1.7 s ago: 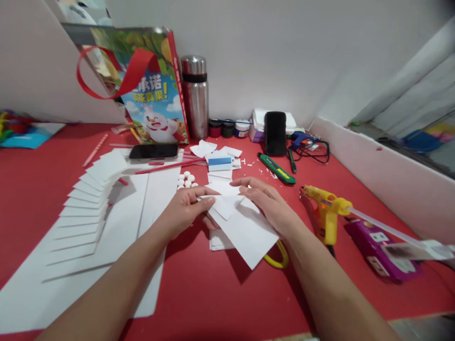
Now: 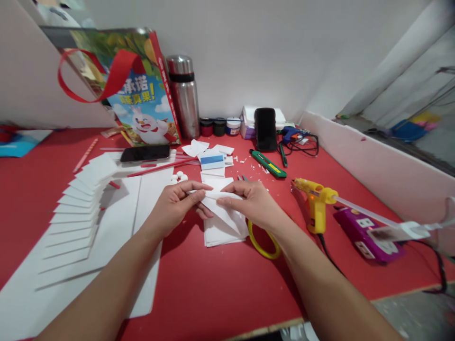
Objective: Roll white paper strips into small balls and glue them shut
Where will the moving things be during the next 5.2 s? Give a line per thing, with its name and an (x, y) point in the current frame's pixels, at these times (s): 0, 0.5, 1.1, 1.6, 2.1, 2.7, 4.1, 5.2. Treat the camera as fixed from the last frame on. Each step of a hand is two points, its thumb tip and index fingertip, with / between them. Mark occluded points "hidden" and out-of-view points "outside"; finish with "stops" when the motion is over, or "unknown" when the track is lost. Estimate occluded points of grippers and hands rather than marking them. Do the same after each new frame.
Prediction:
white tissue paper strip: (225, 208) (234, 228) (234, 222) (233, 219) (227, 208) (227, 200) (234, 223) (238, 221)
left hand: (209, 192)/(212, 189) (209, 195)/(213, 194) (213, 200)/(217, 201) (211, 198)/(216, 198) (209, 195)/(214, 190) (199, 197)/(208, 192) (212, 198)/(210, 199) (212, 202)/(210, 211)
right hand: (217, 200)/(219, 200) (236, 213)/(228, 222) (235, 177)/(245, 188) (228, 186)/(226, 186) (219, 203)/(218, 197) (227, 202)/(219, 194) (213, 218)/(212, 218) (210, 203)/(215, 214)

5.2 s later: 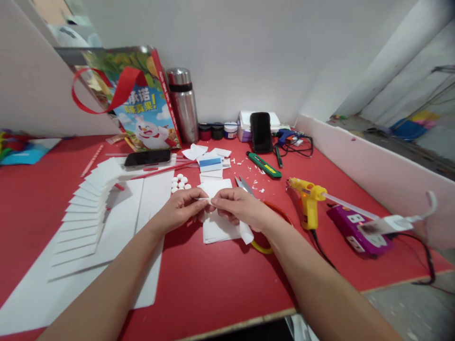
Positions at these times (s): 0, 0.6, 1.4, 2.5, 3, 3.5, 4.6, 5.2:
white tissue paper strip: (235, 218) (240, 221) (241, 222) (215, 204) (231, 217) (232, 216) (217, 202) (233, 223)
right hand: (209, 201)/(213, 211) (213, 200)/(216, 210) (214, 201)/(216, 210) (219, 202)/(219, 210) (218, 201)/(221, 207) (215, 199)/(222, 206) (221, 199)/(223, 209) (221, 195)/(223, 206)

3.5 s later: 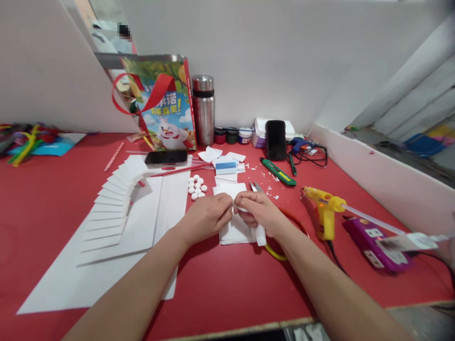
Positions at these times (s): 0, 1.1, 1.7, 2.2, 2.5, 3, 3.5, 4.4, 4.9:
white tissue paper strip: (249, 221) (235, 206) (250, 228) (231, 201) (230, 203) (233, 203) (234, 198) (251, 211) (251, 216)
left hand: (230, 208)/(227, 214) (232, 201)/(229, 213) (232, 204)/(230, 210) (229, 200)/(231, 217) stops
right hand: (234, 203)/(240, 210) (238, 203)/(240, 213) (238, 200)/(241, 210) (237, 201)/(238, 213) (235, 202)/(232, 212) (235, 200)/(240, 212) (236, 196)/(236, 207) (237, 192)/(238, 198) (234, 195)/(237, 201)

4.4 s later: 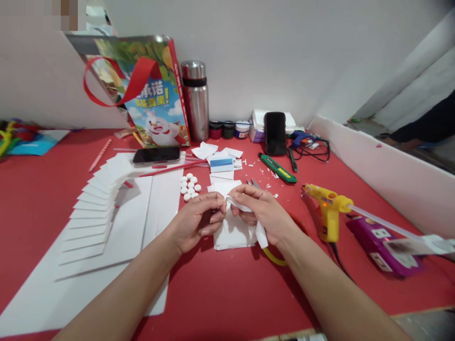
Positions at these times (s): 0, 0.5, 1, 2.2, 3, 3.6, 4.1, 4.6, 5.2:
white tissue paper strip: (247, 214) (247, 220) (243, 228) (248, 232) (249, 231) (242, 224) (244, 228) (240, 233) (247, 232)
left hand: (224, 201)/(222, 212) (224, 201)/(222, 212) (223, 202)/(221, 214) (223, 203)/(237, 199) (223, 198)/(227, 206) (221, 196)/(227, 198) (222, 197)/(226, 201) (224, 201)/(227, 194) (225, 199)/(232, 200)
right hand: (231, 193)/(233, 200) (228, 197)/(231, 203) (228, 201)/(229, 208) (227, 200)/(228, 206) (225, 201)/(231, 202) (224, 204)/(229, 198) (226, 195)/(231, 202) (227, 200)/(228, 207) (230, 200)/(230, 205)

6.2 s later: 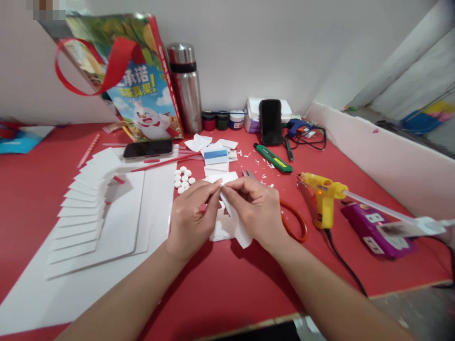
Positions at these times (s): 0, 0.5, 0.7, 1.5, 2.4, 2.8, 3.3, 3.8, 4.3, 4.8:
white tissue paper strip: (236, 220) (230, 221) (239, 219) (244, 211) (238, 212) (243, 216) (240, 224) (244, 221) (243, 220) (248, 210)
right hand: (223, 188)/(223, 194) (227, 180)/(225, 189) (227, 178)/(224, 187) (223, 184)/(228, 190) (225, 180)/(227, 191) (220, 187)/(228, 192) (221, 189)/(227, 194) (222, 190)/(228, 197) (223, 186)/(227, 190) (224, 188)/(231, 189)

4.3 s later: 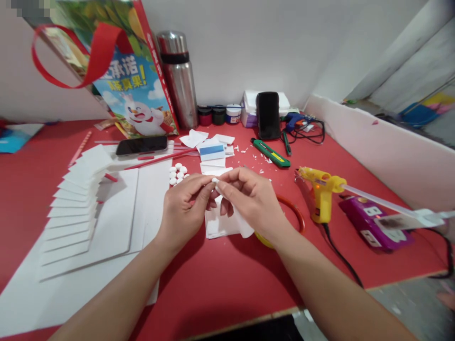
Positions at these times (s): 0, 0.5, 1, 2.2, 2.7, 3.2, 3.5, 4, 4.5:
white tissue paper strip: (239, 217) (244, 206) (226, 187) (239, 208) (230, 205) (238, 209) (237, 209) (229, 201) (227, 187)
right hand: (218, 182)/(222, 186) (218, 184)/(226, 185) (217, 185)/(223, 191) (215, 183)/(225, 183) (218, 186)/(221, 191) (219, 188)/(223, 194) (220, 188)/(222, 193) (219, 175)/(219, 187) (218, 184)/(224, 197)

